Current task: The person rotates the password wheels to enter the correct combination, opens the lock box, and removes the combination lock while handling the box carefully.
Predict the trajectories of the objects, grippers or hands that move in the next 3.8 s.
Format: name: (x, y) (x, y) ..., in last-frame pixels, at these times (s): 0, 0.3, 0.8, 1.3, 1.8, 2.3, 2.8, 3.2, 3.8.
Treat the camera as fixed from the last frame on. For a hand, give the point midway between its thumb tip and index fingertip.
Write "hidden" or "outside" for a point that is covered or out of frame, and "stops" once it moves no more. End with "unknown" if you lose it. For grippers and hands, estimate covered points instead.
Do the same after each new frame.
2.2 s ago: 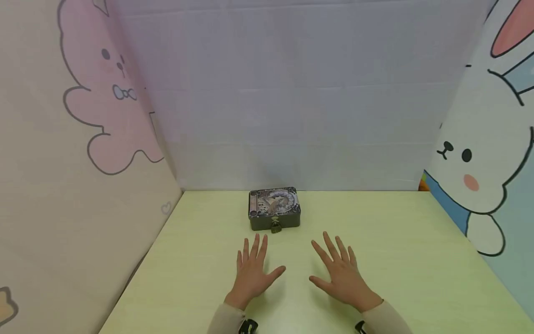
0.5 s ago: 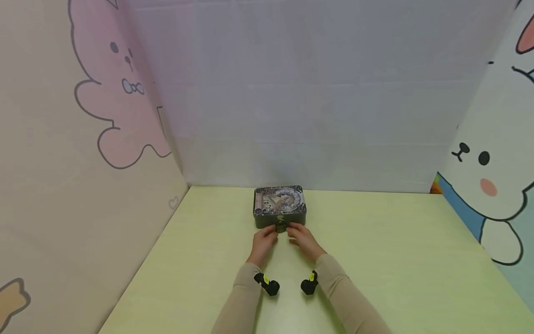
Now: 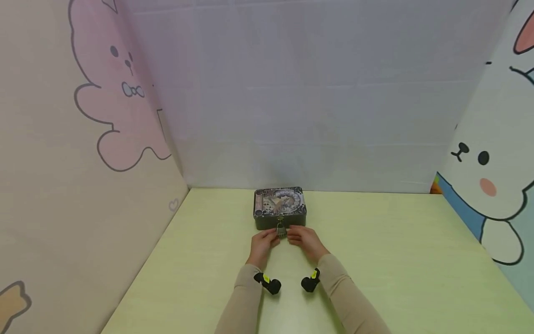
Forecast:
right hand: (290, 229) (290, 228) (283, 233) stops

